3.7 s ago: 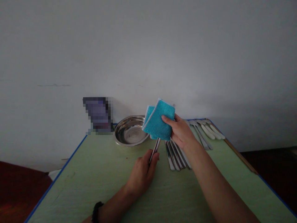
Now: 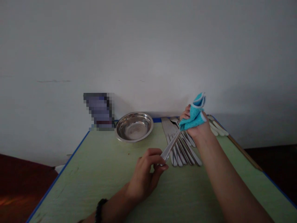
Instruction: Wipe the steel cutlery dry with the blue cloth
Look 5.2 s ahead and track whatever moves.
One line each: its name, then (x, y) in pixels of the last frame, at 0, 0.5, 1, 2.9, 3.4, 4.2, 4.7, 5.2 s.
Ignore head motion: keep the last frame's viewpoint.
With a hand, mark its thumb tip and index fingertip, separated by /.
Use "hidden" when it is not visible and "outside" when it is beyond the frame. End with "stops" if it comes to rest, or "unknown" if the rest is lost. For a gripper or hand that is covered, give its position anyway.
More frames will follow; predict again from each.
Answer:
blue cloth with white trim: (195, 113) hidden hidden (177, 119) (172, 127) (160, 151) (152, 161) (151, 160)
steel table knife: (177, 136) (165, 127) (165, 136) (170, 137) (178, 135) (156, 135) (151, 135) (151, 139)
left hand: (162, 165)/(163, 164) (159, 150)/(151, 147) (161, 155)/(156, 169) (165, 157)/(164, 162) (165, 158)/(165, 162) (126, 119)/(131, 121) (129, 131)/(131, 125) (135, 133)/(134, 136)

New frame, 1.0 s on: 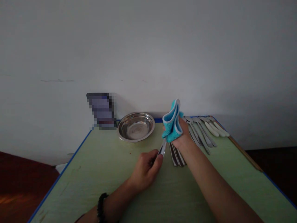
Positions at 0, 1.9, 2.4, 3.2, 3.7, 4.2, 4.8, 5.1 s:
blue cloth with white trim: hidden (178, 119) (174, 127) (162, 150) (154, 160) (153, 159) (174, 151) (177, 153)
steel table knife: (167, 136) (171, 137) (178, 135) (158, 135) (153, 135) (153, 139) (144, 126) (148, 129)
left hand: (162, 154)/(157, 168) (166, 157)/(166, 162) (166, 158)/(166, 161) (129, 119)/(134, 121) (132, 130)/(134, 124) (137, 133)/(137, 135) (96, 113)/(98, 114) (102, 116)/(104, 118)

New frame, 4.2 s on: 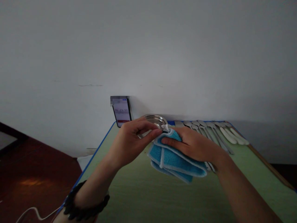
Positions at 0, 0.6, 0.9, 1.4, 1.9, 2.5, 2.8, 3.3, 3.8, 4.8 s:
blue cloth with white trim: (175, 156) (192, 152) (195, 154) (193, 156) (194, 160) (231, 137) (232, 135) (232, 135) (244, 120) (253, 112)
steel table knife: (174, 138) (166, 126) (169, 129) (166, 129) (166, 129) (177, 149) (179, 146) (175, 144) (176, 148) (176, 148)
left hand: (161, 131)/(160, 134) (126, 112)/(127, 113) (131, 115)/(131, 117) (130, 112)/(130, 114) (160, 115)/(162, 119) (188, 133)/(181, 125) (188, 128)/(183, 122) (180, 128)/(177, 121) (204, 141)/(194, 128) (205, 144)/(196, 129)
right hand: (164, 141)/(155, 138) (179, 139)/(182, 142) (182, 140)/(186, 144) (176, 138)/(178, 144) (187, 141)/(187, 149) (235, 119)/(226, 127) (235, 119)/(225, 126) (234, 118)/(225, 126) (254, 106)/(240, 113) (283, 101)/(264, 103)

